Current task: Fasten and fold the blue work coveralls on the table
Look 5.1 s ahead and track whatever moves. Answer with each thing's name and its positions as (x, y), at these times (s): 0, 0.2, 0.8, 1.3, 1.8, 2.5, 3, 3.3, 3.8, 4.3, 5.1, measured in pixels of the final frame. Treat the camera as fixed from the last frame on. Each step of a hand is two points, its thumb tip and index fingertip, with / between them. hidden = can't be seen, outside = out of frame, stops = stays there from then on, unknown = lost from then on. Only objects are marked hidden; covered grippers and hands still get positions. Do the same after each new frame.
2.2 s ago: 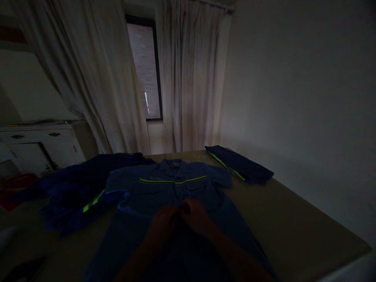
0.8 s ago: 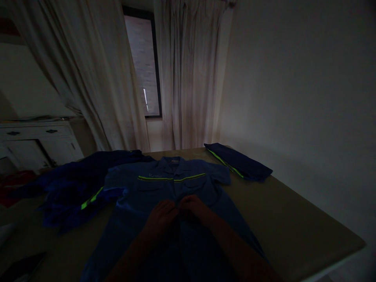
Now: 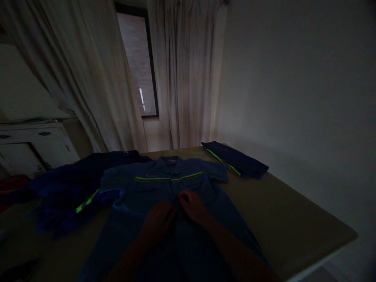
left hand: (174, 210)/(175, 214) (170, 206)/(173, 206) (172, 190)/(173, 192) (169, 190)/(172, 188) (170, 192)/(172, 193) (171, 190)/(172, 190) stops
right hand: (180, 200)/(176, 199) (175, 200)/(173, 197) (179, 188)/(178, 188) (174, 190)/(173, 182) (173, 190)/(173, 189) (173, 185)/(174, 188) (176, 183)/(175, 184) (174, 186)/(174, 186) (174, 190)/(173, 191) stops

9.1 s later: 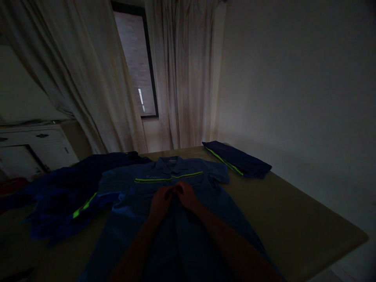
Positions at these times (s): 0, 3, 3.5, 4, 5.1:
blue short-sleeved work coveralls with neon chest stripe: (173, 218) (174, 213) (174, 213) (178, 202) (176, 204)
right hand: (175, 191)/(174, 190) (169, 182)/(169, 174) (194, 181)/(196, 175) (193, 165)/(192, 158) (204, 172)/(199, 169)

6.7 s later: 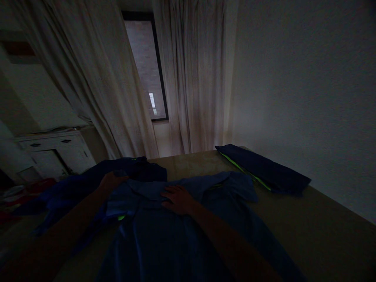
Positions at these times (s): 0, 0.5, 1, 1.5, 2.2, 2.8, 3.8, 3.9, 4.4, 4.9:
blue short-sleeved work coveralls with neon chest stripe: (185, 231) (191, 234) (190, 237) (189, 237) (189, 234) (191, 239) (197, 237) (195, 237) (194, 236) (193, 240)
left hand: (126, 175)/(122, 174) (153, 200)/(153, 194) (134, 214)/(141, 206) (139, 196)/(140, 194) (139, 201)/(141, 198) (123, 207)/(127, 205) (168, 198)/(172, 188) (179, 196)/(187, 186) (227, 199)/(224, 190) (226, 199)/(223, 190)
right hand: (162, 205)/(159, 194) (169, 185)/(170, 182) (170, 192)/(169, 192) (168, 192)/(170, 193) (168, 197)/(165, 188) (170, 196)/(166, 193) (244, 182)/(250, 178) (248, 183)/(255, 183) (246, 188)/(248, 182) (241, 181)/(240, 185)

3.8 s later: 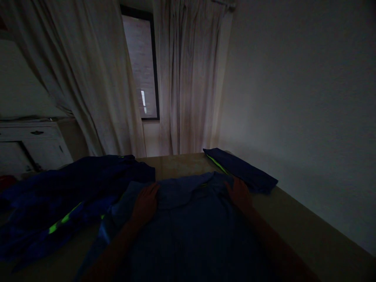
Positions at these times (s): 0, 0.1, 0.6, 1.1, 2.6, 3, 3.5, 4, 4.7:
blue short-sleeved work coveralls with neon chest stripe: (181, 233) (180, 232) (179, 232) (178, 235) (165, 235) stops
left hand: (155, 196)/(161, 186) (167, 194)/(175, 184) (211, 197)/(209, 189) (210, 197)/(208, 189) (210, 197)/(207, 187) (211, 197)/(210, 190) (212, 197)/(212, 187) (211, 198)/(210, 193) (210, 196)/(210, 190)
right hand: (226, 182)/(232, 179) (230, 183)/(235, 183) (228, 188)/(230, 182) (224, 181)/(223, 184) (206, 161)/(211, 164) (195, 182)/(196, 176) (204, 198)/(196, 183) (213, 192)/(204, 191) (214, 203)/(204, 191)

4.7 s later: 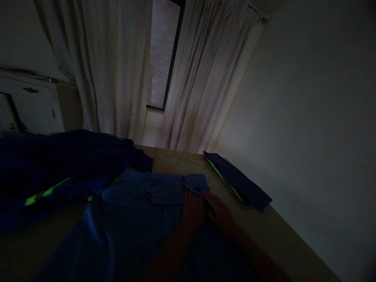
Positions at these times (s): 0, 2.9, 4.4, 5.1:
blue short-sleeved work coveralls with neon chest stripe: (152, 230) (163, 261) (164, 252) (264, 208)
right hand: (209, 209)/(201, 194) (227, 240)/(222, 223) (203, 231)/(197, 220) unknown

